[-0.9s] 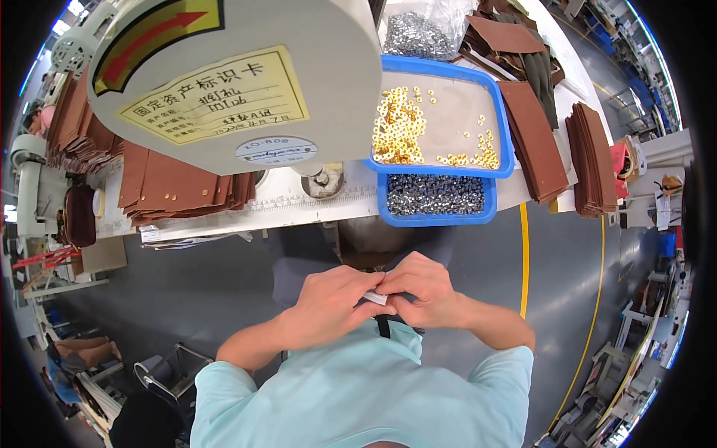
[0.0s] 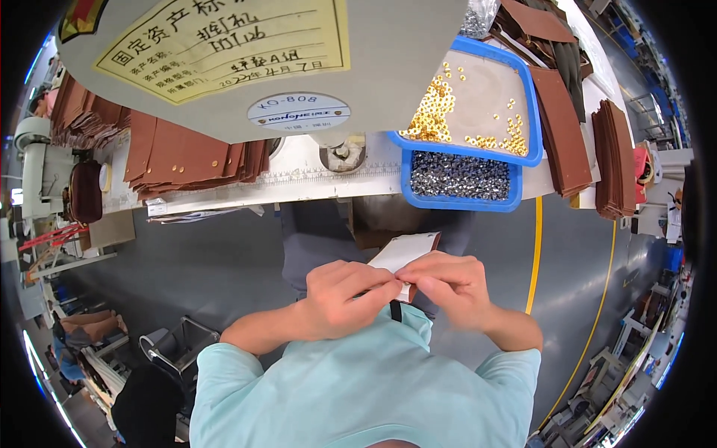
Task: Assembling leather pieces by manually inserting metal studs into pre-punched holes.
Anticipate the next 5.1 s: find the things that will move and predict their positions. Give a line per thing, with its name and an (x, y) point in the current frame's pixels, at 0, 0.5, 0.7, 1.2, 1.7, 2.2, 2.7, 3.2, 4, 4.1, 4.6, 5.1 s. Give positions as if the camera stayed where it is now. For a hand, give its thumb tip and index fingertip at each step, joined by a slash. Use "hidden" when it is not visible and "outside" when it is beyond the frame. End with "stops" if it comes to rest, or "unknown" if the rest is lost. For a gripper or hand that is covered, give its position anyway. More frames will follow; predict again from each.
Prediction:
brown leather panel with white backing and gold studs: (403, 258) (392, 267) (398, 260) (393, 281) (400, 278) (146, 285) (129, 144) (140, 127) stops
brown leather panel with white backing and punched holes: (561, 128) (561, 128) (561, 128) (561, 128) (561, 128) (561, 128) (561, 128) (561, 128) (561, 128) (570, 120) (597, 106) (437, 253)
left hand: (384, 289)/(393, 283) (381, 289)/(391, 289) (383, 287)/(392, 286) (400, 293)/(403, 268) (404, 292)/(408, 255) (182, 214)/(174, 195) (150, 161)/(144, 158) (172, 153)/(161, 145) (338, 231)/(339, 226) (368, 240)/(369, 235) (414, 258)/(416, 243) (421, 207)/(428, 194)
right hand: (415, 292)/(405, 277) (408, 281)/(398, 278) (408, 290)/(400, 278) (405, 281)/(403, 271) (411, 270)/(407, 266) (420, 257)/(422, 216) (419, 251)/(414, 231) (436, 247)/(435, 229) (548, 151)/(561, 137) (550, 151)/(558, 139) (580, 147)/(580, 148) (431, 279)/(437, 269)

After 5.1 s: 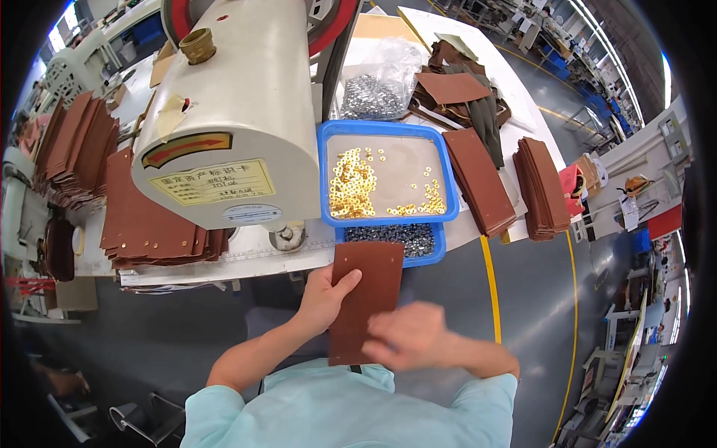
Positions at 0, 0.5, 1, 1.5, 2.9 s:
brown leather panel with white backing and punched holes: (365, 302) (337, 312) (322, 314) (323, 320) (297, 302)
left hand: (357, 273)/(363, 262) (332, 285)/(339, 275) (332, 286)/(341, 275) (344, 299)/(350, 284) (342, 332)/(343, 327)
right hand: (375, 329)/(377, 320) (422, 185)/(420, 183) (364, 279)/(362, 274) (352, 295)/(352, 289) (354, 324)/(349, 323)

